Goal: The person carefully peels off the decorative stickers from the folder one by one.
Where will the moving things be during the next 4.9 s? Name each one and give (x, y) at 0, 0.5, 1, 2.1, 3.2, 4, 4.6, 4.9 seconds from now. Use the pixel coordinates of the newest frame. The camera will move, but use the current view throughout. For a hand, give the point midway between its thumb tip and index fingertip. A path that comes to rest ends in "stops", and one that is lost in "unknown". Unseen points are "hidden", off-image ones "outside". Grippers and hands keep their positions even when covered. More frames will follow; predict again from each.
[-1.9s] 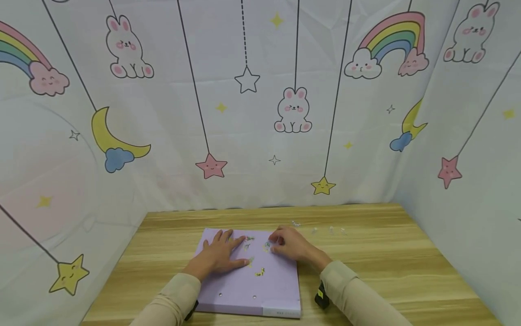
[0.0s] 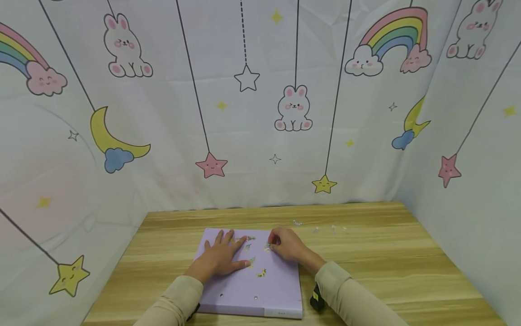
blue and yellow sticker: (268, 247) (268, 246) (269, 245) (280, 243) (307, 227) (340, 228) (352, 230) (359, 234)
right hand: (266, 243) (266, 243) (266, 241) (279, 237) (305, 227) (337, 224) (351, 227) (355, 229)

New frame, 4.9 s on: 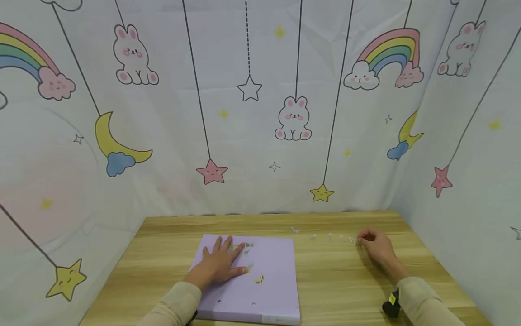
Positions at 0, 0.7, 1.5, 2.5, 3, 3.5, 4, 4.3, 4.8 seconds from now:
lavender folder: (245, 278) (245, 278) (245, 278) (245, 278) (245, 278) (245, 277) (238, 275) stops
right hand: (352, 237) (352, 240) (353, 236) (285, 234) (269, 251) (268, 260) (270, 266) (271, 277) (269, 294)

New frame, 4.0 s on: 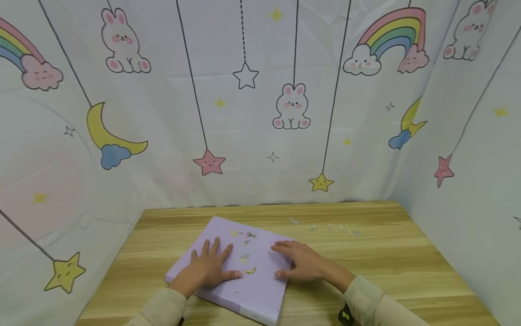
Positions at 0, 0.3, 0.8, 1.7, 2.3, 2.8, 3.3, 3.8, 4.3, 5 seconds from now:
pink and green flower sticker: (251, 235) (251, 235) (251, 235) (251, 235) (251, 235) (268, 263) stops
left hand: (233, 256) (224, 250) (219, 245) (224, 252) (243, 251) stops
right hand: (269, 258) (269, 269) (268, 285) (267, 260) stops

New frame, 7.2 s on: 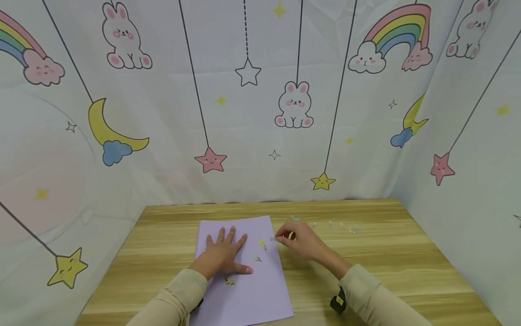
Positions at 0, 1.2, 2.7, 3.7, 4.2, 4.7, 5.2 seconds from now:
pink and green flower sticker: (274, 239) (295, 229) (299, 235) stops
right hand: (272, 237) (293, 225) (298, 230) (298, 231) (291, 229) (275, 235) (264, 242)

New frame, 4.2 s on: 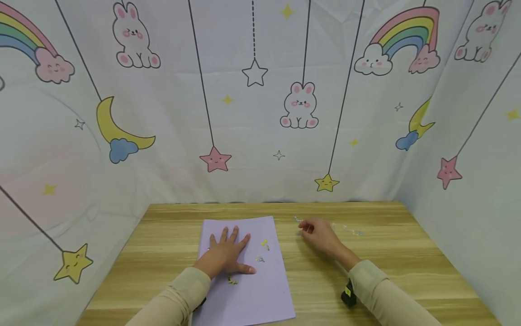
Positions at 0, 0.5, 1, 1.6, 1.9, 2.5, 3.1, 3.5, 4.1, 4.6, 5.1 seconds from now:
right hand: (295, 229) (279, 235) (268, 242) (263, 243) (264, 242) (264, 243) (264, 243) (265, 244) (265, 243) stops

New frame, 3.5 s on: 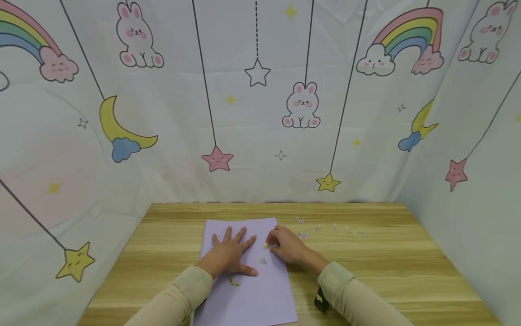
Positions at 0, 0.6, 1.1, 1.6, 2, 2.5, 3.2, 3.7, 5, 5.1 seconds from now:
yellow flower sticker: (267, 245) (268, 246) (270, 245) (270, 244) (271, 242) (273, 239) (271, 236) (279, 233) (315, 224) (317, 224)
right hand: (266, 244) (266, 243) (267, 242) (268, 240) (268, 237) (270, 236) (271, 233) (278, 229) (311, 219) (313, 220)

